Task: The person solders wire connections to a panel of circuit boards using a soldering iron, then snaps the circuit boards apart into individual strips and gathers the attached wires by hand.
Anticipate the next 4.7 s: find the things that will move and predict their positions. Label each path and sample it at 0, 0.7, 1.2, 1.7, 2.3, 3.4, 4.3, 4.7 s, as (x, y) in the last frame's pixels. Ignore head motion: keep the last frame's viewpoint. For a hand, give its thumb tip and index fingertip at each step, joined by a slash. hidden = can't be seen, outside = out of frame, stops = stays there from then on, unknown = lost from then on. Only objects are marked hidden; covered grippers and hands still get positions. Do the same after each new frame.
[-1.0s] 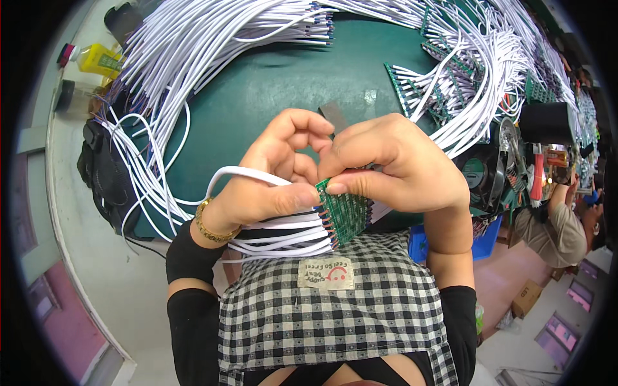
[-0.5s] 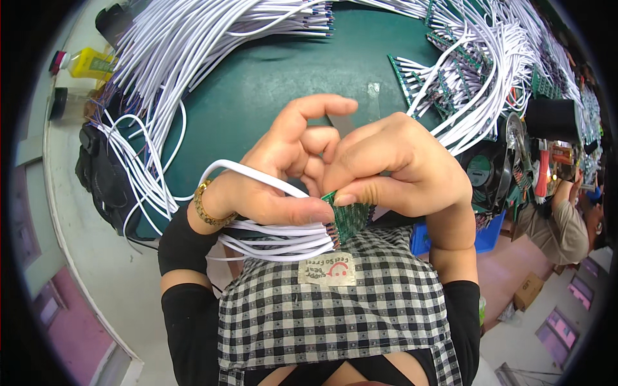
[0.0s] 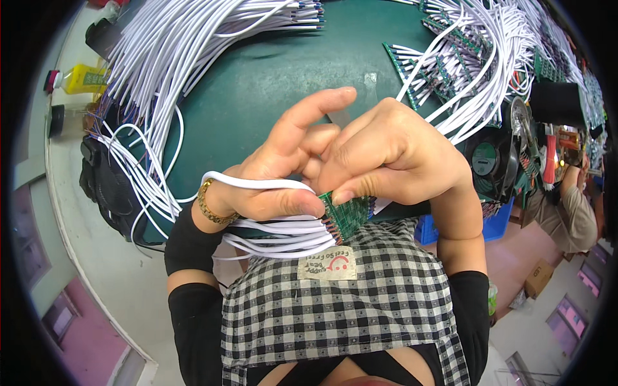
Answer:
green circuit board panel with wires: (348, 214) (362, 225) (369, 208) (362, 184) (357, 188) (360, 175) stops
bunch of white wires on a circuit strip: (280, 237) (293, 239) (305, 242) (313, 224) (314, 228) (327, 213) (314, 223) (315, 226)
single white wire with small board tip: (217, 177) (233, 177) (269, 157) (269, 163) (270, 152) (269, 136) (280, 156) (280, 156)
left hand: (322, 222)/(339, 83) (334, 224)/(365, 173) (337, 244)/(336, 205) (337, 193)/(325, 177) (339, 204)/(324, 185) (345, 182)/(331, 153) (353, 226)/(350, 200) (340, 206)/(335, 194)
right hand: (338, 199)/(331, 194) (357, 225)/(356, 210) (363, 205)/(356, 183) (366, 193)/(360, 175) (365, 195)/(343, 193) (367, 186)/(349, 170) (364, 179)/(355, 160) (361, 180)/(353, 163)

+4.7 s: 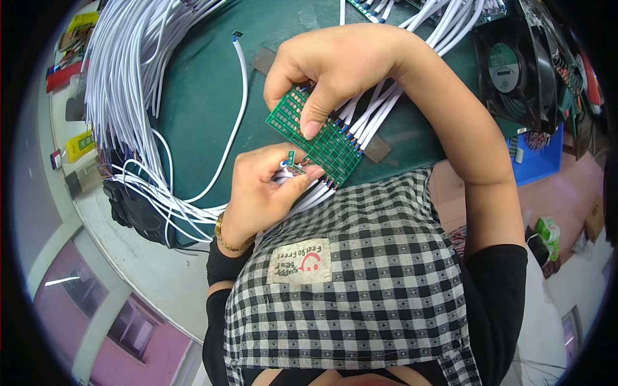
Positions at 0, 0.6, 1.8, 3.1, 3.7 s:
green circuit board panel with wires: (316, 137) (315, 142) (319, 139) (297, 215) (297, 215)
bunch of white wires on a circuit strip: (290, 203) (289, 204) (295, 184) (191, 188) (275, 135)
single white wire with small board tip: (230, 145) (230, 145) (230, 145) hidden (230, 82)
left hand: (315, 174)/(307, 163) (316, 181)/(306, 171) (334, 181)/(330, 175) (106, 88)/(148, 57) (244, 89)/(239, 92)
right hand: (311, 144)/(301, 126) (318, 155)/(294, 136) (305, 135)/(287, 126) (267, 258)/(162, 88) (271, 74)/(270, 65)

